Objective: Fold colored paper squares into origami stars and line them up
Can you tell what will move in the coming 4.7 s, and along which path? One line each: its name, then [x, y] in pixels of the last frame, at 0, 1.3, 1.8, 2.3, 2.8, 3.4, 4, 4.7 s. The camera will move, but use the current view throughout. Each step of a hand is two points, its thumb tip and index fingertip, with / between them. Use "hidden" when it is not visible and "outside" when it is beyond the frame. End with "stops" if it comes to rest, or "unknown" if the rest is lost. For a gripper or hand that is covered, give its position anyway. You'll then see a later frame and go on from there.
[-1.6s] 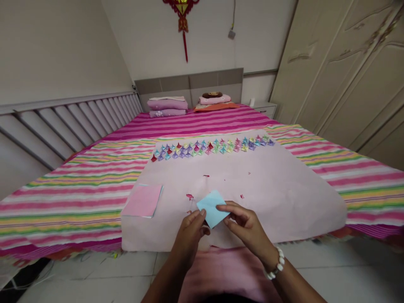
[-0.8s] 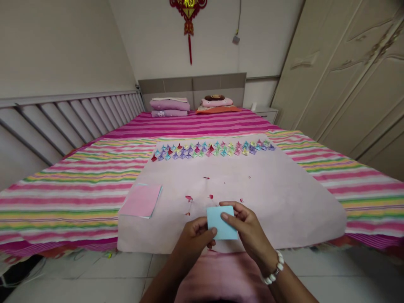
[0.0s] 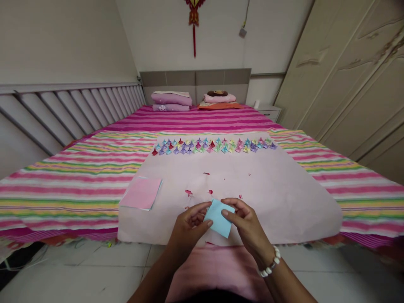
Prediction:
light blue origami paper: [219, 218] [214, 212] [214, 210] [214, 213] [212, 216] [210, 215] [211, 216] [215, 216]
left hand: [212, 222]/[212, 205] [212, 218]/[209, 220] [207, 205]/[207, 197] [211, 213]/[201, 196] [203, 213]/[195, 210] [211, 222]/[214, 214] [206, 228]/[217, 219] [205, 211]/[195, 194]
right hand: [223, 210]/[222, 202] [218, 219]/[217, 211] [221, 215]/[215, 217] [219, 215]/[216, 218] [217, 218]/[216, 219] [216, 219]/[216, 218] [222, 215]/[219, 220] [215, 216]/[217, 222]

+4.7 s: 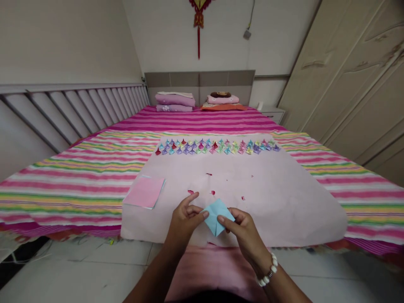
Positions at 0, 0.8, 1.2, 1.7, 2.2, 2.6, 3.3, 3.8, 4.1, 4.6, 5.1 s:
light blue origami paper: [218, 216] [215, 210] [216, 221] [221, 224] [217, 222] [218, 228] [215, 226] [216, 231] [217, 235] [217, 233] [220, 219]
left hand: [209, 211]/[198, 193] [210, 207]/[208, 219] [211, 215]/[208, 225] [218, 225]/[222, 222] [217, 220]/[217, 222] [209, 220]/[216, 219] [217, 221]/[211, 210] [218, 224]/[213, 208] [218, 225]/[214, 211] [217, 217]/[210, 207] [217, 218]/[216, 221]
right hand: [218, 216]/[220, 222] [216, 217]/[219, 222] [225, 218]/[223, 198] [223, 224]/[224, 226] [219, 221]/[219, 221] [225, 226]/[222, 221] [216, 221]/[221, 224] [224, 227]/[226, 220] [216, 230]/[223, 229] [213, 226]/[221, 232] [222, 212]/[226, 220]

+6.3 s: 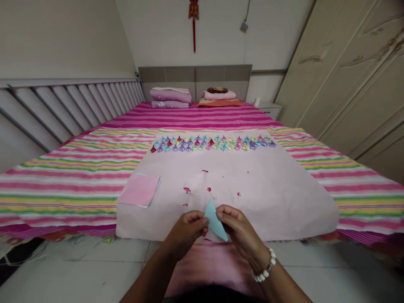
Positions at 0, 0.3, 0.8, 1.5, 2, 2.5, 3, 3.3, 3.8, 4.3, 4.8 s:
light blue origami paper: [215, 221] [214, 214] [208, 208] [206, 209] [209, 210] [211, 218] [211, 220] [214, 215] [214, 211] [218, 211] [215, 207]
left hand: [210, 219]/[209, 223] [212, 214]/[213, 214] [212, 213]/[216, 206] [208, 210]/[213, 200] [208, 214]/[209, 198] [213, 223]/[215, 203] [210, 210]/[207, 205] [210, 208]/[207, 203] [208, 213]/[206, 222] [213, 217]/[212, 226] [214, 215]/[213, 223]
right hand: [216, 213]/[216, 220] [214, 214]/[214, 215] [215, 215]/[208, 214] [213, 216]/[205, 206] [215, 214]/[206, 206] [221, 216]/[211, 214] [219, 213]/[214, 205] [210, 214]/[211, 213] [215, 206]/[218, 212] [221, 199]/[225, 211] [215, 208]/[218, 214]

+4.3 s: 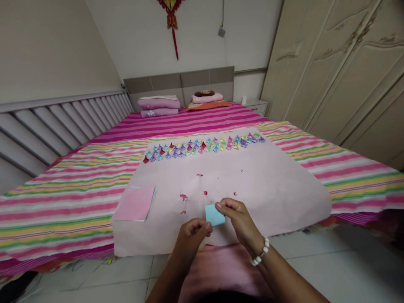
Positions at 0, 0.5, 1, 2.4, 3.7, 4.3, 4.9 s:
light blue origami paper: [215, 215] [211, 212] [208, 217] [209, 217] [214, 226] [211, 220] [210, 226]
left hand: [210, 222]/[211, 231] [211, 220]/[211, 228] [205, 220]/[198, 217] [207, 221]/[206, 212] [208, 228]/[207, 238] [199, 216]/[203, 212] [206, 221]/[207, 220]
right hand: [216, 203]/[221, 214] [210, 213]/[214, 219] [209, 220]/[211, 205] [208, 220]/[211, 216] [219, 229]/[211, 207] [214, 221]/[217, 222] [210, 222]/[212, 220]

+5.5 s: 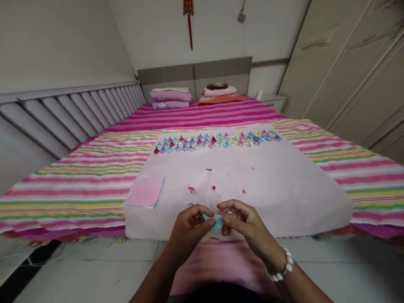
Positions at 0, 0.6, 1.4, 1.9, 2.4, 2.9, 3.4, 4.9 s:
light blue origami paper: [215, 223] [214, 221] [219, 217] [220, 222] [221, 212] [218, 216] [216, 217] [219, 207]
left hand: [215, 220]/[212, 216] [209, 209]/[214, 219] [213, 214]/[216, 220] [214, 218]/[216, 219] [219, 213]/[219, 208] [217, 217]/[218, 204] [216, 207]/[217, 206] [214, 210]/[210, 203]
right hand: [221, 220]/[219, 213] [218, 217]/[221, 223] [222, 213]/[221, 217] [222, 214]/[222, 219] [220, 213]/[217, 212] [222, 214]/[218, 211] [222, 213]/[216, 215] [223, 211]/[222, 207]

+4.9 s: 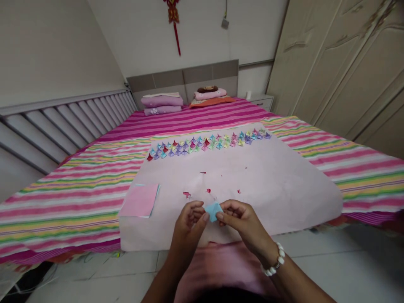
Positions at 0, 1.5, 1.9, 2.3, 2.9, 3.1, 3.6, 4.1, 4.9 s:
light blue origami paper: [213, 211] [212, 218] [213, 215] [213, 214] [212, 216] [211, 218] [211, 220] [213, 223] [215, 196]
left hand: [208, 215]/[205, 207] [212, 221]/[207, 222] [212, 219]/[209, 210] [209, 215]/[208, 219] [211, 222]/[212, 213] [210, 221]/[213, 217] [211, 221]/[216, 222] [213, 219]/[209, 231] [211, 189]/[210, 200]
right hand: [217, 215]/[216, 211] [215, 222]/[215, 217] [211, 220]/[214, 220] [213, 216]/[215, 217] [214, 220]/[219, 209] [214, 219]/[213, 209] [214, 219]/[212, 225] [213, 216]/[221, 222] [217, 191]/[217, 192]

